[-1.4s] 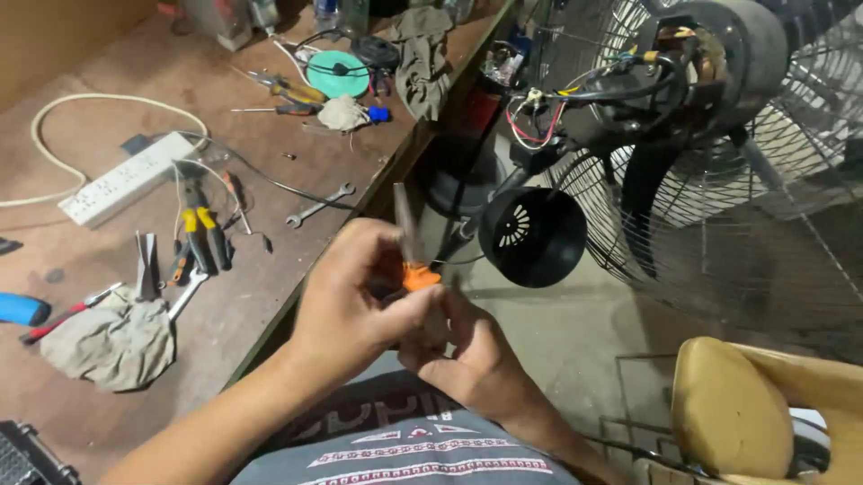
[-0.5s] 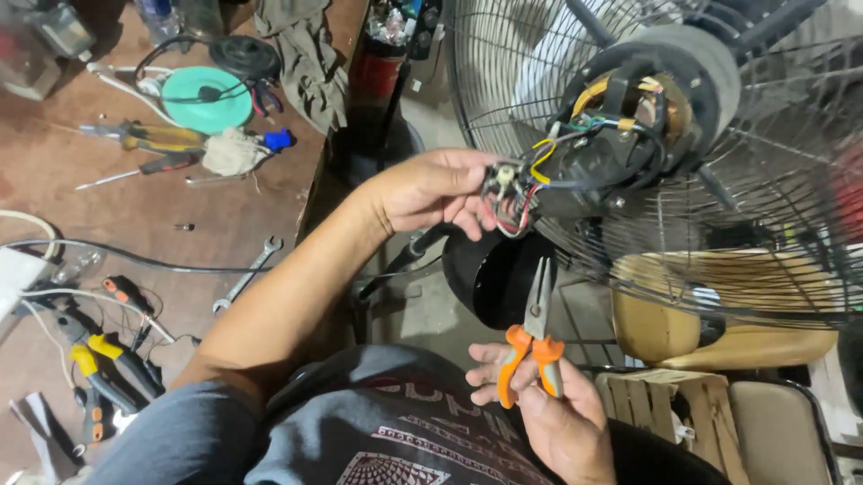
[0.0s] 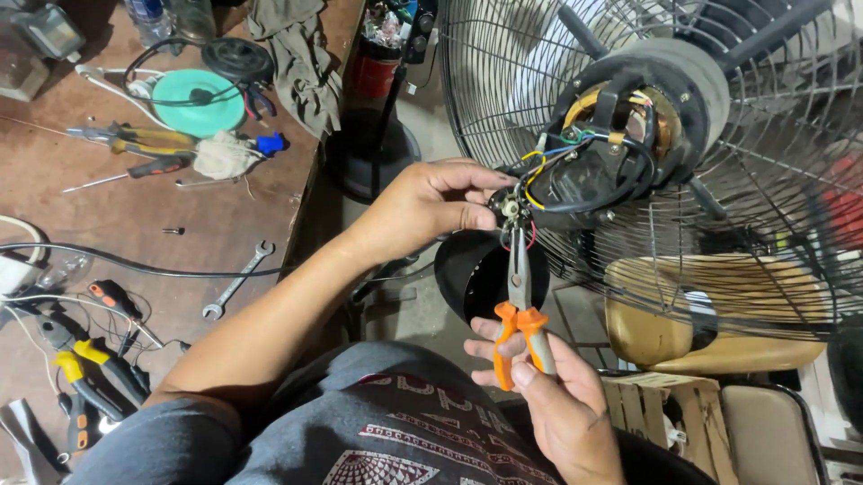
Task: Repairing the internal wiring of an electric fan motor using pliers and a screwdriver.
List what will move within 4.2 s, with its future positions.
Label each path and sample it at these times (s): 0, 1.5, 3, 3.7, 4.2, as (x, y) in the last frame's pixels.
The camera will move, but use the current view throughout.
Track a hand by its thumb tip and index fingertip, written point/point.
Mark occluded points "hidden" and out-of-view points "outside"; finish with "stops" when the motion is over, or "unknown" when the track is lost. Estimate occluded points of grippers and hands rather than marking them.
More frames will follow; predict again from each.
orange-handled needle-nose pliers: (519, 317) (544, 266) (489, 277) (446, 317) (421, 292)
rotary fan switch with coloured wires: (510, 207) (500, 195) (502, 200) (486, 179) (494, 179)
left hand: (496, 225)/(512, 183) (492, 218)/(472, 208) (486, 206)/(484, 201) (483, 203)/(485, 219) (367, 216)/(341, 168)
right hand: (518, 365)/(499, 349) (510, 284)/(510, 271) (469, 292)/(476, 276) (445, 334)/(461, 338) (419, 312)/(414, 295)

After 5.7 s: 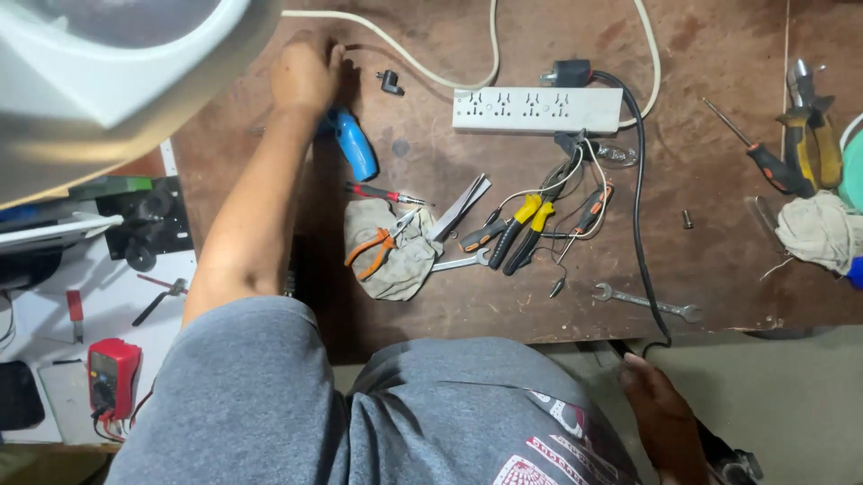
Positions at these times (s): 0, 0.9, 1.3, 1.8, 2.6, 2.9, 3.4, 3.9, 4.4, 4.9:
small round black knob: hidden (309, 58) (668, 403) outside outside outside outside outside outside outside
left hand: (339, 47)/(328, 47) (314, 56)/(314, 46) (662, 396)/(674, 372) outside outside outside outside outside outside outside
right hand: (628, 369)/(627, 356) (625, 390)/(622, 375) (708, 481)/(723, 437) outside outside outside outside outside outside outside

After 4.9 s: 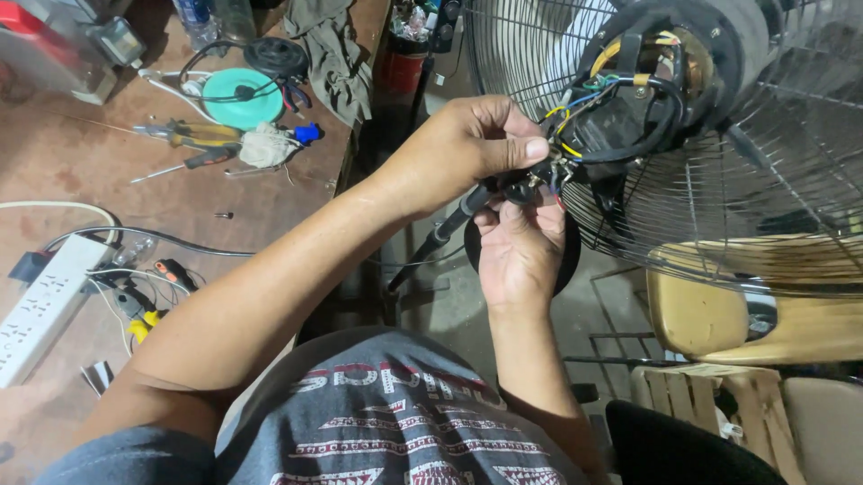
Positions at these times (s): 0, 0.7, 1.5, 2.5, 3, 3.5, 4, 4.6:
rotary fan switch with coloured wires: (550, 159) (546, 162) (542, 165) (518, 156) (513, 153) (515, 157) (518, 150) (518, 148)
small round black knob: (520, 193) (526, 185) hidden hidden (534, 183) hidden hidden (550, 192)
left hand: (545, 152)/(534, 149) (543, 159)/(537, 145) (528, 183)/(528, 148) (503, 181)/(524, 140) (502, 173)/(518, 131) (511, 175)/(521, 146) (502, 158)/(522, 141) (502, 144)/(524, 152)
right hand: (509, 203)/(525, 174) (527, 188)/(540, 176) (525, 185)/(518, 176) (526, 174)/(532, 161) (520, 155)/(521, 143) (517, 156)/(516, 146) (534, 167)/(531, 152) (534, 166)/(532, 154)

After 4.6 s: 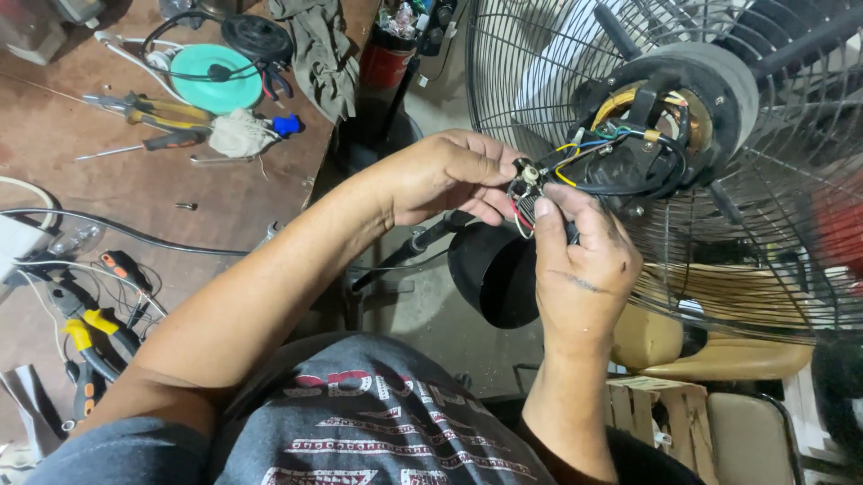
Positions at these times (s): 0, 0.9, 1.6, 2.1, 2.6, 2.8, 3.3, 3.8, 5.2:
orange-handled needle-nose pliers: hidden hidden hidden outside outside outside outside (409, 349) (579, 234)
rotary fan switch with coloured wires: (529, 176) (523, 182) (518, 178) (518, 178) (518, 178) (518, 178) (518, 178) (518, 178) (520, 141)
small round black knob: (570, 232) hidden hidden (250, 365) outside outside outside hidden hidden
left hand: (515, 173)/(532, 180) (501, 185)/(535, 175) (407, 216)/(426, 213) (279, 352)/(274, 344) outside outside outside (370, 373)/(353, 300) (514, 174)/(522, 110)
right hand: (547, 199)/(547, 187) (540, 198)/(542, 190) (485, 280)/(482, 240) (266, 366)/(238, 309) (196, 400)/(183, 373) (170, 425)/(168, 401) (150, 466)/(144, 441) (382, 388)/(384, 363) (578, 268)/(592, 272)

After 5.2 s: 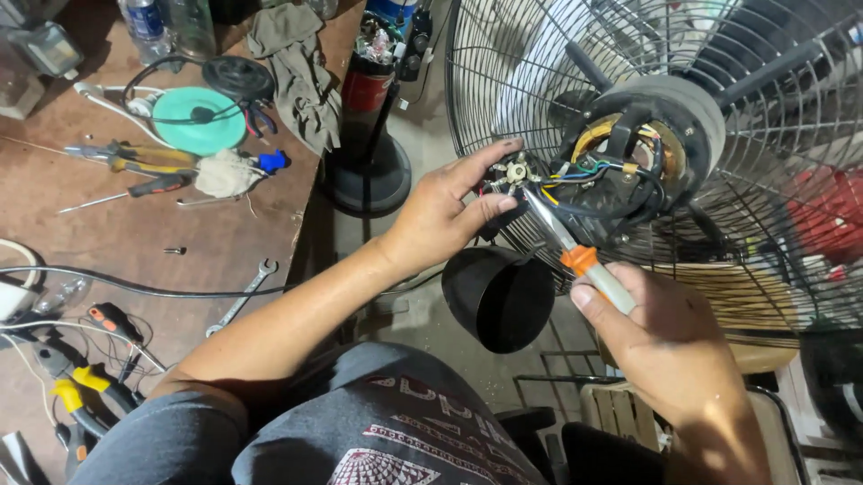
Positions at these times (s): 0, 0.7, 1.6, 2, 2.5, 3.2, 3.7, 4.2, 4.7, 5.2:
orange-handled needle-nose pliers: (578, 257) (586, 254) (589, 269) (597, 263) (597, 253) (588, 261) (584, 268) (584, 269) (576, 283) (592, 265)
rotary fan switch with coloured wires: (515, 172) (519, 178) (517, 187) (519, 191) (515, 194) (514, 191) (513, 192) (514, 195) (514, 201) (513, 203)
left hand: (511, 205)/(515, 144) (519, 204)/(527, 157) (527, 219)/(513, 163) (524, 222)/(516, 168) (514, 225)/(520, 170) (508, 218)/(516, 167) (518, 223)/(510, 171) (518, 182)/(504, 188) (524, 235)/(495, 191) (517, 233)/(512, 181)
right hand: (581, 291)/(593, 293) (595, 291)/(595, 297) (604, 301)/(582, 309) (608, 302)/(633, 323) (620, 291)/(652, 316) (606, 305)/(585, 281) (610, 303)/(586, 288) (609, 305)/(596, 313) (589, 307)/(570, 295) (614, 303)/(594, 296)

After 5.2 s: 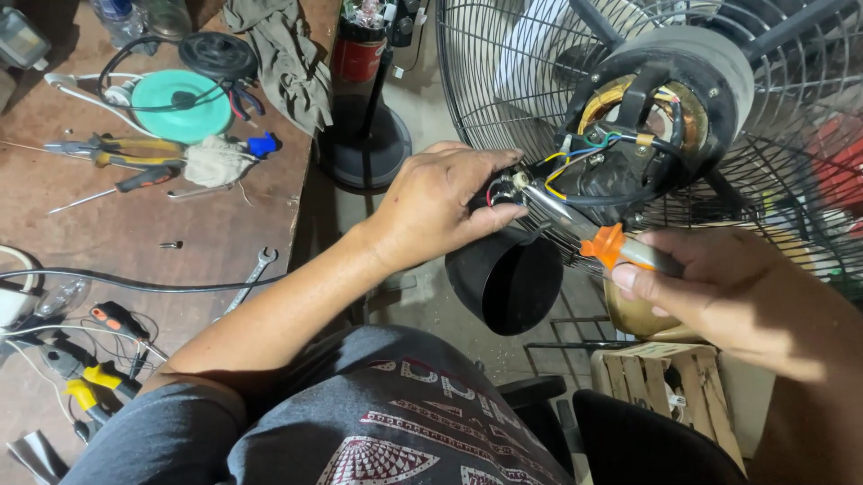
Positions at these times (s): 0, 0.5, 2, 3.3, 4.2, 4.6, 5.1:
orange-handled needle-nose pliers: (604, 244) (598, 247) (580, 258) (574, 262) (589, 259) (571, 269) (571, 284)
right hand: (628, 285)/(606, 276) (618, 279)/(592, 271) (576, 284)/(560, 266) (561, 285)/(551, 283) (584, 283)/(566, 265) (561, 291)/(549, 276) (562, 305)/(570, 279)

